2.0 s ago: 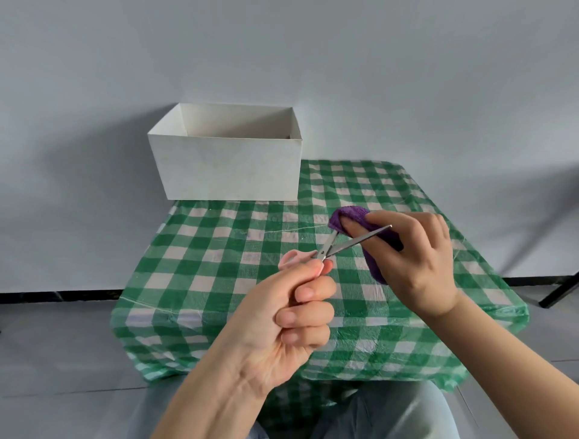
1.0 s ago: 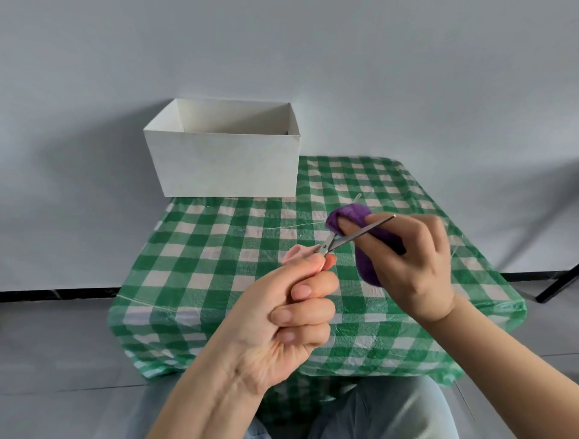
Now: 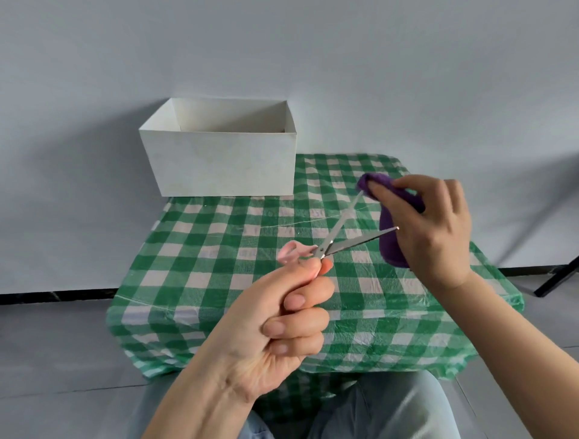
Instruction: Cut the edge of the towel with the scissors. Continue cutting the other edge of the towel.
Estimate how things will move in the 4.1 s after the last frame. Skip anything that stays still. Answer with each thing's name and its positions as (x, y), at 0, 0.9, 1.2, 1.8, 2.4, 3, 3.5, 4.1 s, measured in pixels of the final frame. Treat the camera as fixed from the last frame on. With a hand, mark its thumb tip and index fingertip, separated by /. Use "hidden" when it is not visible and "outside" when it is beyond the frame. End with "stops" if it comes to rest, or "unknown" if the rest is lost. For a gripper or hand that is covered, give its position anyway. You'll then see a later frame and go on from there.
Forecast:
pink-handled scissors: (321, 253) (294, 238) (296, 239) (302, 241) (298, 245) (291, 241) (299, 243) (303, 237)
purple towel: (390, 222) (399, 217) (378, 238) (370, 235) (354, 254) (343, 301) (331, 327) (312, 347)
left hand: (317, 255)/(320, 266) (296, 253)/(292, 259) (294, 257)/(293, 257) (300, 256)/(300, 258) (296, 260)/(294, 260) (262, 235)/(296, 256) (254, 234)/(306, 255) (267, 240)/(314, 255)
right hand: (395, 188)/(384, 172) (423, 175)/(415, 156) (369, 199)/(348, 187) (374, 202)/(357, 180) (353, 219)/(333, 203) (339, 236)/(326, 216) (332, 270)/(326, 246) (316, 291)/(306, 279)

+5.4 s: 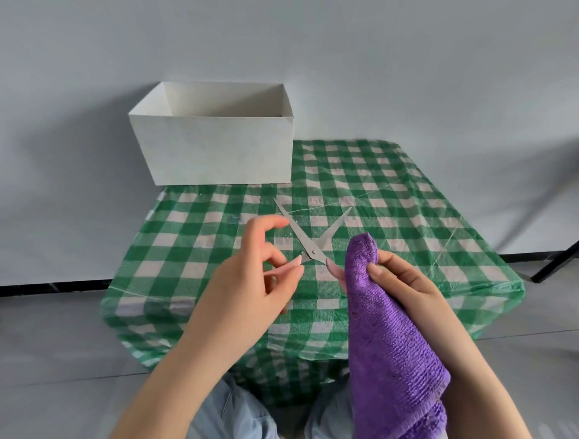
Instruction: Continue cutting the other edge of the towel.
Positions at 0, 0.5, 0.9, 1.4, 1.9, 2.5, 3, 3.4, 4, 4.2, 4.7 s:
pink-handled scissors: (314, 253) (311, 251) (310, 249) (309, 238) (301, 235) (295, 232) (299, 229) (304, 228) (298, 216) (298, 217) (299, 221)
purple towel: (387, 344) (380, 342) (371, 313) (315, 325) (309, 319) (311, 320) (309, 316) (314, 319) (311, 308) (309, 299) (312, 310)
left hand: (304, 264)/(293, 222) (299, 278)/(299, 225) (298, 272)/(296, 225) (302, 259)/(286, 214) (296, 258)/(280, 217) (287, 252)/(272, 213) (291, 252)/(274, 209) (295, 254)/(280, 209) (290, 243)/(274, 198) (291, 241)/(271, 196) (289, 245)/(275, 203)
right hand: (367, 268)/(355, 266) (363, 265)/(348, 260) (370, 260)/(358, 241) (320, 265)/(306, 236) (311, 257)/(298, 232) (308, 259)/(296, 240) (310, 252)/(298, 231) (317, 254)/(304, 231) (319, 245)/(310, 217) (312, 244)/(302, 219) (317, 248)/(304, 226)

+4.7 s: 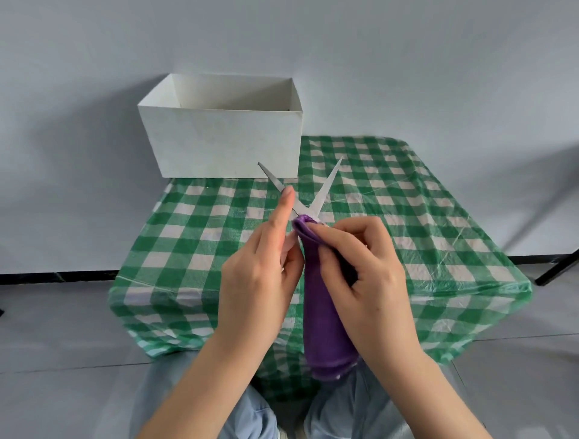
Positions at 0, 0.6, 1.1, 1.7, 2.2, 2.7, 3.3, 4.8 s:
purple towel: (320, 303) (320, 298) (331, 303) (331, 319) (332, 306) (325, 312) (343, 330) (333, 300)
left hand: (298, 239)/(285, 196) (300, 238)/(284, 195) (298, 239)/(293, 197) (293, 239)/(298, 197) (287, 232)/(284, 189) (289, 236)/(295, 195) (285, 232)/(291, 196) (304, 226)/(290, 176)
right hand: (326, 242)/(314, 220) (325, 240)/(311, 215) (335, 237)/(319, 216) (322, 238)/(309, 223) (327, 234)/(311, 213) (323, 236)/(307, 222) (321, 236)/(299, 228) (332, 237)/(317, 222)

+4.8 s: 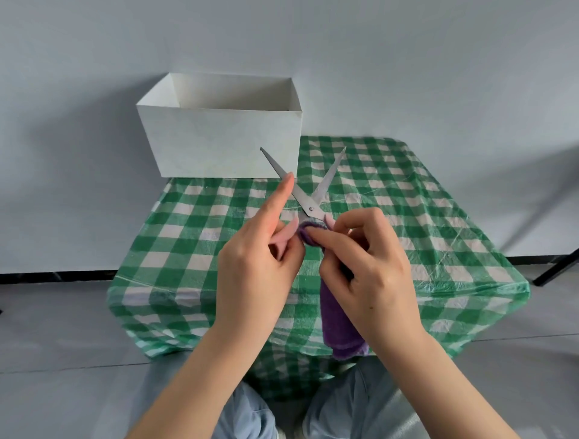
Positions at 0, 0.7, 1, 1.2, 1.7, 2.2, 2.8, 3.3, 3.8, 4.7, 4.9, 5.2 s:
pink-handled scissors: (311, 208) (316, 205) (311, 206) (310, 205) (317, 204) (311, 199) (301, 214) (306, 214) (304, 221) (309, 216) (312, 213) (309, 218)
purple towel: (332, 300) (328, 287) (319, 290) (319, 287) (319, 279) (314, 280) (321, 293) (315, 286) (331, 291) (326, 297) (319, 297) (328, 302)
left hand: (303, 227)/(289, 177) (302, 229)/(292, 180) (298, 228)/(289, 181) (298, 227)/(286, 180) (305, 229)/(293, 184) (301, 225)/(290, 182) (292, 238)/(285, 193) (295, 240)/(287, 196) (296, 247)/(290, 197) (299, 239)/(290, 195) (301, 233)/(292, 192) (299, 244)/(291, 199)
right hand: (331, 238)/(316, 223) (334, 233)/(318, 207) (320, 230)/(310, 206) (316, 227)/(311, 203) (318, 221)/(314, 203) (319, 212)/(315, 198) (309, 231)/(307, 215) (308, 227)/(304, 213) (320, 225)/(313, 208) (313, 230)/(308, 222) (313, 228)/(308, 219) (312, 236)/(308, 228)

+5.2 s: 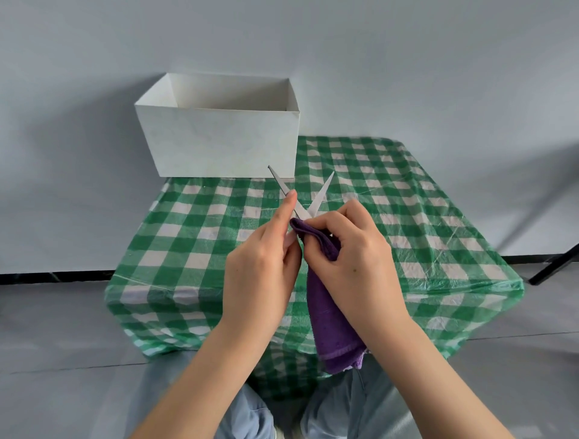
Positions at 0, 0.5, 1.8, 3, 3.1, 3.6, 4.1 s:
pink-handled scissors: (307, 216) (307, 203) (310, 210) (309, 210) (308, 215) (294, 212) (296, 214)
purple towel: (325, 299) (319, 284) (338, 298) (324, 298) (329, 305) (365, 319) (338, 339)
left hand: (296, 242)/(288, 198) (293, 236)/(288, 188) (297, 234)/(293, 185) (297, 238)/(295, 185) (295, 242)/(294, 188) (283, 232)/(278, 178) (261, 205)/(265, 208)
right hand: (309, 234)/(305, 226) (307, 221)/(302, 208) (325, 226)/(316, 216) (321, 233)/(320, 229) (321, 234)/(317, 228) (340, 240)/(334, 235) (324, 261)/(324, 262)

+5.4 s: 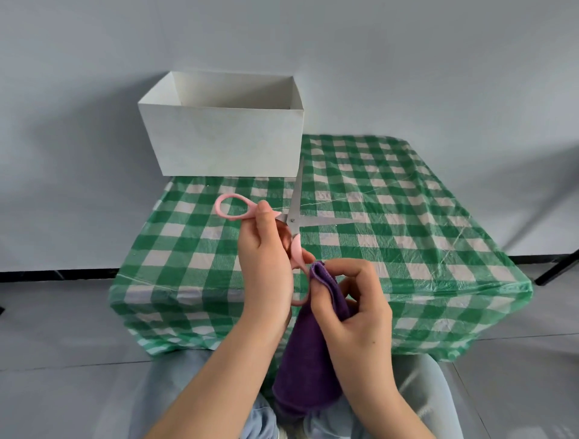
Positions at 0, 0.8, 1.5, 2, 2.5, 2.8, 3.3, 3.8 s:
pink-handled scissors: (293, 220) (304, 214) (301, 218) (302, 217) (301, 216) (302, 220) (297, 217) (294, 220)
purple towel: (308, 348) (314, 286) (306, 296) (307, 284) (304, 285) (305, 287) (299, 291) (306, 275)
left hand: (259, 198)/(281, 217) (280, 197)/(297, 217) (280, 201)/(292, 217) (280, 196)/(288, 219) (285, 200)/(289, 215) (282, 202)/(289, 226) (275, 200)/(287, 224) (270, 196)/(284, 220)
right hand: (315, 281)/(316, 273) (322, 214)/(323, 213) (315, 229)/(318, 228) (313, 219)/(316, 221) (311, 219)/(311, 220) (315, 219)/(319, 222) (306, 222)/(309, 225) (328, 211)/(331, 213)

